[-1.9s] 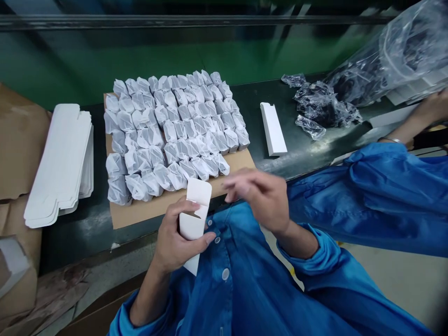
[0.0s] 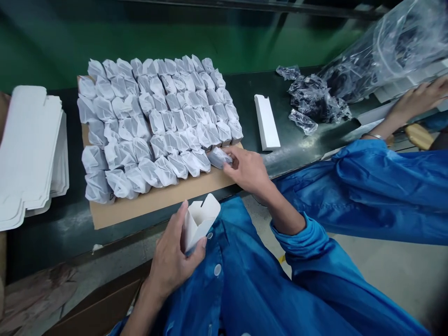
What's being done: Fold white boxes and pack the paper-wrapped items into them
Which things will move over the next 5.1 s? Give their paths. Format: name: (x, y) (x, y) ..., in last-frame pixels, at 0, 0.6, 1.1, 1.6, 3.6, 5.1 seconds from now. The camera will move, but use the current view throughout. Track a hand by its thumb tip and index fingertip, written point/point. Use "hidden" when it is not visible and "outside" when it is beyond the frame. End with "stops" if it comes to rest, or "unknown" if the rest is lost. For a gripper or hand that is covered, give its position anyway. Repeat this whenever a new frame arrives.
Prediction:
white cardboard box: (198, 224) (191, 228) (181, 230) (183, 227) (253, 118) (253, 118)
white cardboard box: (25, 154) (25, 154) (25, 154) (25, 154) (25, 154) (198, 196)
paper-wrapped item: (218, 159) (218, 214) (220, 209) (213, 198) hidden hidden
left hand: (200, 234)/(191, 203) (199, 232)/(218, 226) (201, 231)/(220, 227) (199, 225)/(217, 216) (132, 175)/(115, 152) (166, 205)/(172, 194)
right hand: (222, 164)/(220, 157) (228, 218)/(217, 210) (231, 207)/(218, 206) (215, 190)/(210, 188) (246, 182)/(245, 178) (213, 202)/(196, 181)

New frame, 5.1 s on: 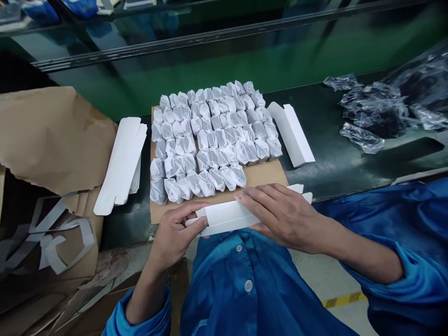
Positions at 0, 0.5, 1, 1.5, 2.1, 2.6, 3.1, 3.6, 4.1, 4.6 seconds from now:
white cardboard box: (242, 214) (217, 199) (211, 225) (216, 230) (220, 234) (213, 243) (197, 230) (209, 234) (220, 223) (213, 240)
paper-wrapped item: (239, 175) (239, 175) (239, 175) (239, 175) (239, 175) (239, 175) (239, 175) (264, 173) (265, 178) (256, 229)
left hand: (208, 215)/(212, 205) (220, 245)/(164, 198) (228, 227)/(204, 200) (231, 227)/(220, 210) (234, 236)/(211, 204) (227, 243)/(208, 211) unknown
right hand: (250, 219)/(236, 196) (242, 214)/(246, 188) (226, 231)/(210, 217) (221, 222)/(219, 208) (229, 241)/(223, 233) (222, 241)/(208, 232) (226, 251)/(210, 231) (265, 183)/(260, 172) (272, 187)/(268, 173) (266, 229)/(264, 226)

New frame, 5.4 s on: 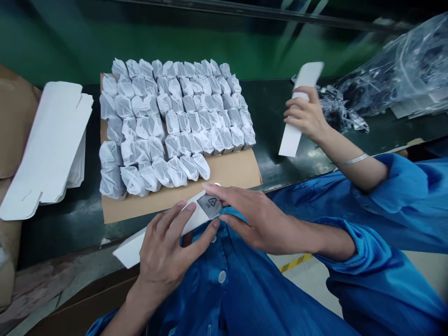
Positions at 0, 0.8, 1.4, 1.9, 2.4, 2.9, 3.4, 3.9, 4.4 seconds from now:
white cardboard box: (168, 231) (287, 139) (277, 139) stops
white cardboard box: (48, 147) (42, 133) (187, 173) (218, 204) (220, 214) (185, 205) (171, 213) (190, 226) (204, 220)
left hand: (182, 226)/(214, 222) (64, 162)/(51, 153) (185, 235)/(132, 204) (188, 213)/(188, 200) (181, 208)/(185, 204) (197, 204)/(151, 184) (195, 201)/(140, 185) (205, 221)/(184, 193) (215, 217)/(196, 188)
right hand: (223, 219)/(201, 187) (300, 89)/(300, 92) (189, 183)/(184, 175) (218, 214)/(210, 189) (223, 218)/(216, 199) (209, 216)/(212, 195) (205, 239)/(207, 205) (191, 222)/(186, 205) (190, 183)/(197, 184)

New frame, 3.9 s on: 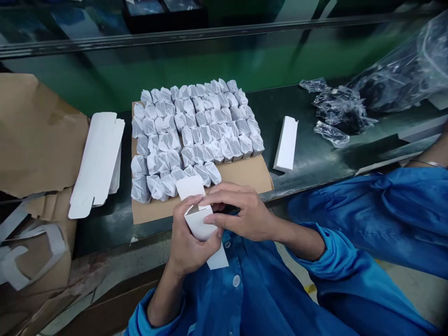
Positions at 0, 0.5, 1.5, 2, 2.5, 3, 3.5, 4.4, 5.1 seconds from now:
white cardboard box: (203, 226) (215, 221) (206, 216) (204, 220) (168, 226) (191, 232) (200, 219) (181, 233) (176, 234)
paper-wrapped item: (214, 173) (214, 173) (214, 173) (214, 173) (214, 173) (225, 170) (235, 181) (218, 205) (212, 205)
left hand: (217, 223)/(197, 197) (227, 221)/(208, 192) (219, 218)/(193, 190) (216, 221)/(181, 195) (183, 228)/(140, 211) (198, 238)/(185, 212) (201, 233)/(211, 221) (196, 222)/(221, 212) (202, 224)/(223, 218)
right hand: (203, 221)/(199, 207) (202, 188)/(208, 189) (208, 202)/(202, 197) (212, 228)/(198, 209) (218, 229)/(210, 226) (229, 179)/(227, 170) (238, 187)/(238, 175) (221, 213)/(217, 202) (212, 215)/(213, 205)

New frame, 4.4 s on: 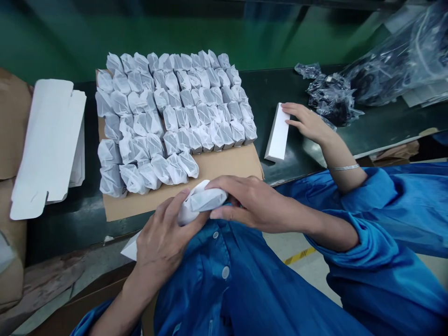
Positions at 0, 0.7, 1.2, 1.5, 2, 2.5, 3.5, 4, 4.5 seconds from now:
white cardboard box: (165, 229) (159, 230) (171, 215) (213, 185) (278, 138) stops
white cardboard box: (48, 146) (48, 146) (48, 146) (48, 146) (45, 132) (200, 200) (212, 168) (188, 220) (191, 215)
left hand: (183, 216)/(210, 204) (190, 218)/(213, 211) (200, 210)/(213, 203) (129, 170)/(35, 120) (52, 164)/(42, 153) (164, 202)/(153, 186) (183, 247)/(134, 192) (203, 210)/(180, 189) (206, 207)/(178, 190)
right hand: (211, 207)/(207, 194) (201, 209)/(202, 198) (202, 209)/(192, 202) unknown

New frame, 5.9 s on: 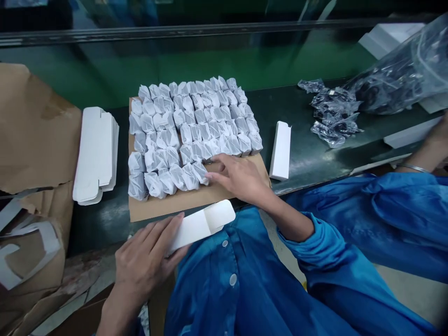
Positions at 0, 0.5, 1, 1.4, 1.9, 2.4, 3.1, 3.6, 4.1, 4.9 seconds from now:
white cardboard box: (193, 229) (186, 224) (200, 218) (194, 237) (185, 226) (293, 140) (272, 148) stops
white cardboard box: (94, 153) (94, 153) (94, 153) (94, 153) (94, 153) (94, 153) (181, 155) (208, 208) (214, 209) (213, 171)
paper-wrapped item: (202, 174) (223, 175) (236, 177) (229, 222) hidden hidden hidden hidden hidden hidden
left hand: (187, 235)/(188, 216) (187, 236)/(177, 210) (193, 235)/(212, 222) (194, 240)/(232, 236) (202, 225)/(213, 210) (113, 171)/(87, 156) (214, 239)/(190, 213) (173, 210)/(178, 207) (181, 212)/(182, 208) unknown
right hand: (201, 182)/(203, 172) (237, 183)/(231, 170) (238, 190)/(234, 172) (239, 221)/(229, 222) (215, 220)/(199, 183) (317, 78)/(288, 98) (186, 177)/(182, 167) (217, 219)/(207, 191) (226, 214)/(213, 192) (227, 197)/(231, 175)

